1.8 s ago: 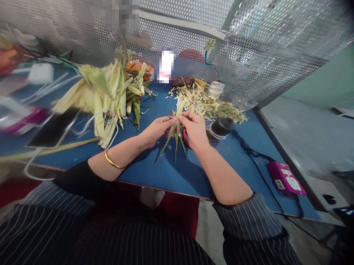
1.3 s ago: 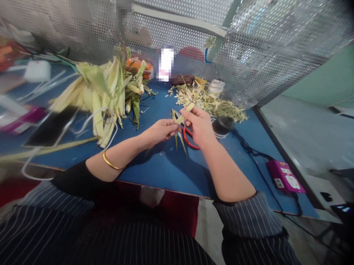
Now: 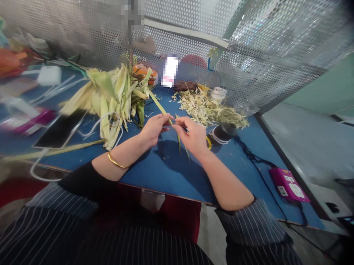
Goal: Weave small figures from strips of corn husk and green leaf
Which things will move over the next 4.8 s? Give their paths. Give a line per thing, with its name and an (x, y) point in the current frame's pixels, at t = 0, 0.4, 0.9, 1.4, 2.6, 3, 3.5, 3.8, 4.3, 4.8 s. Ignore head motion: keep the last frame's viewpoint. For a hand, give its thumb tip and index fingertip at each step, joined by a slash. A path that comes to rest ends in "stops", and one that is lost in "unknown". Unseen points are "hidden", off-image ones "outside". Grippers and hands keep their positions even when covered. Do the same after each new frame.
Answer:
pale green corn husk strips: (161, 108) (166, 107) (169, 109) (185, 124) (175, 104) (175, 112) (182, 121) (183, 121) (183, 106) (193, 119)
narrow corn husk strip: (179, 144) (179, 137) (194, 117) (196, 121) hidden hidden hidden hidden hidden hidden
narrow corn husk strip: (186, 151) (186, 151) (186, 151) (186, 151) (192, 152) (183, 128) hidden hidden hidden hidden
left hand: (171, 114)/(173, 119) (170, 115)/(172, 119) (171, 117)/(174, 120) (184, 132)/(185, 136) (170, 119)/(173, 123) (173, 124)/(175, 125) (179, 129)/(179, 135) (179, 128)/(178, 135) (177, 119)/(177, 127) (180, 128)/(178, 136)
right hand: (179, 125)/(178, 122) (184, 139)/(177, 141) (199, 113)/(198, 113) (204, 109)/(205, 112) (183, 134)/(184, 134) (189, 123)/(181, 125) (185, 126)/(178, 129) (183, 125)/(178, 127) (184, 119)/(185, 120) (196, 114)/(198, 116)

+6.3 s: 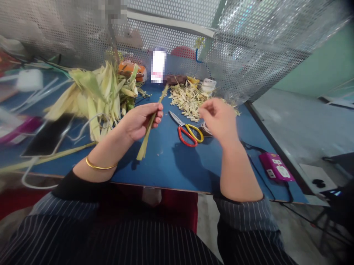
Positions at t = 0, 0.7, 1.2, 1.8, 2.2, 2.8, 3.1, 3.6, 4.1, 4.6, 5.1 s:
pale green corn husk strips: (151, 124) (153, 131) (153, 132) (154, 134) (153, 138) (155, 147) (153, 145) (152, 139) (152, 138) (151, 138) (154, 115)
scissors with red and yellow handles: (184, 129) (184, 129) (184, 129) (184, 129) (184, 129) (184, 129) (184, 129) (176, 132) (218, 158) (206, 140) (198, 143)
black spool of white string: (207, 129) (214, 125) (215, 128) (219, 124) stops
piece of white string: hidden hidden hidden (196, 130) (200, 137) (187, 132) (185, 128) (185, 124) (180, 123) (178, 123) (176, 125)
left hand: (161, 107)/(162, 111) (162, 115)/(162, 117) (163, 116)/(163, 118) (164, 118)/(165, 119) (167, 123)/(168, 125) (177, 138)/(175, 140) (172, 134)/(173, 134) (166, 124)/(168, 126) (164, 124)/(167, 125) (165, 124)/(167, 126) (164, 114)/(166, 121)
right hand: (197, 113)/(198, 113) (205, 120)/(224, 117) (212, 127)/(211, 116) (201, 129)/(198, 126) (192, 149)/(189, 150) (164, 152)/(162, 151) (168, 154)/(166, 153) (180, 142)/(182, 133) (216, 157)/(208, 153) (203, 136)/(201, 142) (192, 141)/(194, 139)

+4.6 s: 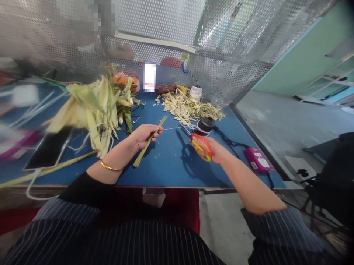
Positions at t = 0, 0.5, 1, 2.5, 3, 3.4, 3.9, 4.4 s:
pale green corn husk strips: (148, 143) (150, 122) (156, 133) (154, 136) (161, 131) (148, 131) (153, 129) (148, 133)
scissors with red and yellow handles: (196, 141) (190, 144) (193, 152) stops
piece of white string: (171, 128) (170, 130) (168, 132) (170, 129) (176, 122) (174, 128) (170, 124) (166, 130)
left hand: (160, 129)/(162, 131) (159, 121)/(160, 126) (168, 132)/(168, 138) (167, 125)/(169, 128) (171, 127)/(171, 132) (168, 131)/(168, 136) (166, 122)/(168, 126) (165, 127)/(166, 131)
right hand: (194, 138)/(193, 143) (185, 142)/(187, 141) (170, 128)/(171, 130) (173, 127)/(174, 131) (182, 123)/(182, 128) (180, 125)/(178, 128) (172, 132)/(171, 135) (169, 137)/(167, 141)

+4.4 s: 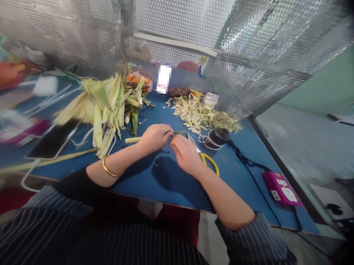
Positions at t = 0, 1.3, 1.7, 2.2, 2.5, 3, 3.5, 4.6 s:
pale green corn husk strips: (152, 138) (156, 140) (156, 134) (152, 139) (159, 145) (156, 143) (154, 153) (158, 159)
piece of white string: (172, 136) (178, 140) (176, 134) (172, 139) (181, 144) (173, 137) (174, 139) (170, 142)
left hand: (171, 133)/(172, 137) (174, 144)/(173, 148) (172, 129)/(174, 134) (171, 135)/(171, 139) (175, 149)/(176, 156) (173, 132)/(173, 137) (175, 138)/(174, 141) (171, 135)/(173, 136)
right hand: (173, 145)/(171, 150) (183, 136)/(181, 141) (178, 139)/(176, 145) (173, 144)/(173, 149) (182, 135)/(181, 140) (181, 138)/(177, 142) (181, 134)/(178, 141) (166, 146)/(166, 149)

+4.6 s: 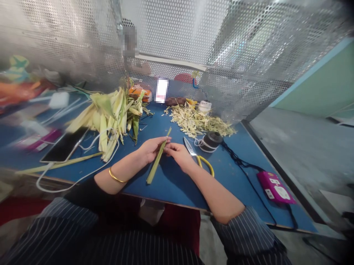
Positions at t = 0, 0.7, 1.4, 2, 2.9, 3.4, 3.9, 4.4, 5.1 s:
pale green corn husk strips: (157, 161) (156, 166) (160, 167) (156, 173) (158, 174) (155, 179) (153, 181) (152, 180) (155, 174)
left hand: (168, 139)/(171, 139) (170, 147)/(169, 144) (169, 145)/(168, 146) (166, 149)/(166, 150) (169, 146)/(168, 147) (169, 152)/(170, 153) (170, 154)/(172, 155) (171, 149)/(171, 152) (169, 148)/(169, 147)
right hand: (164, 149)/(164, 152) (177, 141)/(178, 144) (174, 148)/(174, 149) (171, 148)/(169, 152) (173, 148)/(177, 151) (172, 142)/(172, 143) (171, 142)/(172, 142) (174, 144)/(174, 143) (171, 150)/(171, 152)

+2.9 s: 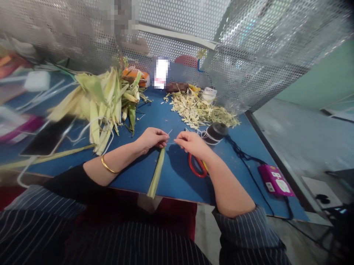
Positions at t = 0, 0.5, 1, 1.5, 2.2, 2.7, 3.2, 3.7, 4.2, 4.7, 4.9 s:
pale green corn husk strips: (158, 169) (155, 175) (152, 177) (152, 177) (155, 169) (152, 165) (147, 157) (147, 157) (144, 155) stops
piece of white string: (171, 138) (171, 140) (171, 142) (172, 141) (170, 141) (169, 138) (169, 137) (169, 136) (168, 135) (163, 137) (165, 136)
left hand: (170, 138)/(169, 138) (170, 144)/(171, 146) (171, 147)/(173, 147) (173, 142)/(172, 145) (170, 140)/(169, 140) (166, 140)/(169, 140) (166, 138)/(168, 139) (168, 136)/(167, 138) (163, 134)/(161, 136) (160, 132)/(158, 134) (164, 130)/(161, 133)
right hand: (175, 140)/(178, 144) (173, 134)/(174, 135) (172, 134)/(173, 133) (175, 135)/(175, 135) (172, 143)/(172, 145) (174, 140)/(169, 134) (171, 140)/(167, 138) (172, 137)/(172, 139) (177, 138)/(174, 140) (170, 139)/(169, 141) (171, 137)/(171, 139)

